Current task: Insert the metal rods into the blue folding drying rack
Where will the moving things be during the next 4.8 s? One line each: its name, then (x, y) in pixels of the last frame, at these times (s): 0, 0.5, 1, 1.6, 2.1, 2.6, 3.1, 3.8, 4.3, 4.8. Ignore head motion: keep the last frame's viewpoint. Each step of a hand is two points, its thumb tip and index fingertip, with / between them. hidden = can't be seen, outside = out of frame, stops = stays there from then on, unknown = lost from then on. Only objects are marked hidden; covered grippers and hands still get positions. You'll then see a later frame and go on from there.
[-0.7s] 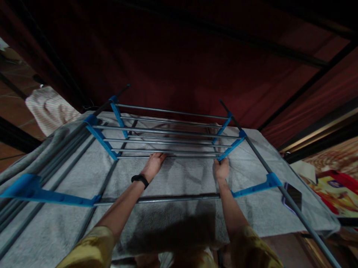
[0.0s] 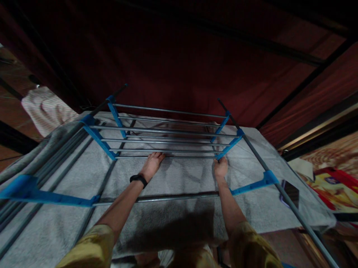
blue and grey drying rack: (167, 154) (167, 154) (167, 155) (171, 163) stops
metal rod: hidden hidden hidden hidden hidden hidden hidden outside outside (156, 249)
left hand: (160, 160)/(167, 158) (159, 160)/(167, 158) (160, 160)/(167, 158) (160, 183)/(166, 176) (158, 224)/(167, 209) unknown
right hand: (216, 160)/(218, 159) (217, 161)/(218, 160) (217, 161)/(218, 160) (200, 179)/(204, 169) (185, 210)/(183, 195) (184, 217)/(179, 211) (181, 222)/(176, 216) (184, 218)/(180, 211) (176, 250)/(174, 225) (228, 211)/(224, 207)

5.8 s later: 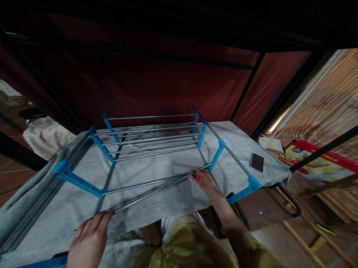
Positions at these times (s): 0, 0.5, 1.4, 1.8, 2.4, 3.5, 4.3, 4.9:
metal rod: (159, 182) (159, 182) (159, 182) (159, 182) (159, 182) (169, 180) (171, 181) (163, 180)
metal rod: (154, 192) (162, 181) (171, 175) (173, 174) (174, 174) (176, 174) (176, 174) (172, 175)
left hand: (101, 227)/(114, 211) (107, 208)/(117, 196) (100, 190)/(98, 185) (103, 192)/(102, 185) (107, 189)/(106, 185) (110, 200)/(110, 198) (110, 200)/(110, 198) (109, 199)/(100, 193)
right hand: (196, 170)/(196, 170) (185, 178)/(184, 175) (171, 178)/(164, 176) (172, 178)/(166, 175) (171, 177)/(166, 174) (168, 184)/(163, 182) (168, 184)/(163, 182) (171, 190)/(160, 189)

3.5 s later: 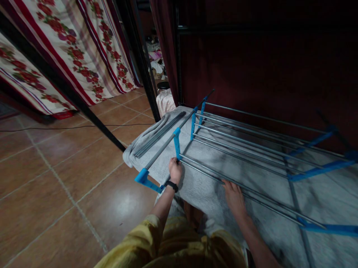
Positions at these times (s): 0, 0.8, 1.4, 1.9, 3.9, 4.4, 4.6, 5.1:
blue and grey drying rack: (236, 155) (237, 155) (237, 153) (229, 152) (235, 154) (235, 155) (234, 155) (227, 151)
metal rod: (232, 188) (232, 188) (228, 184) (228, 184) (228, 184) (228, 184) (228, 184) (223, 179)
metal rod: (238, 184) (238, 184) (237, 183) (230, 178) (233, 183) (234, 182) (233, 182) (225, 175)
left hand: (179, 164)/(180, 163) (180, 164)/(180, 162) (180, 163)/(178, 156) (227, 197)/(241, 194) (195, 170)/(196, 169) (185, 166)/(183, 162) (182, 165)/(184, 161) (198, 178)/(206, 172)
right hand: (226, 188)/(221, 182) (226, 188)/(221, 181) (229, 199)/(218, 187) (297, 234)/(306, 231) (284, 216)/(290, 214) unknown

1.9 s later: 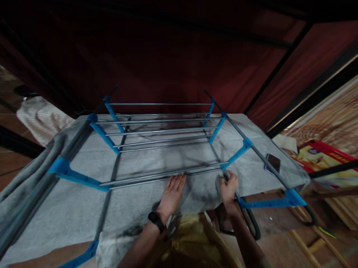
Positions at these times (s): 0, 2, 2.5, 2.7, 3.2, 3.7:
metal rod: (169, 178) (169, 178) (169, 178) (169, 178) (164, 179) (161, 179)
left hand: (177, 190)/(186, 179) (136, 188)/(138, 185) (121, 193)/(116, 189) (116, 194)/(118, 188) (143, 193)/(150, 181) (144, 191)/(156, 183)
right hand: (223, 178)/(225, 172) (214, 172)/(217, 167) unknown

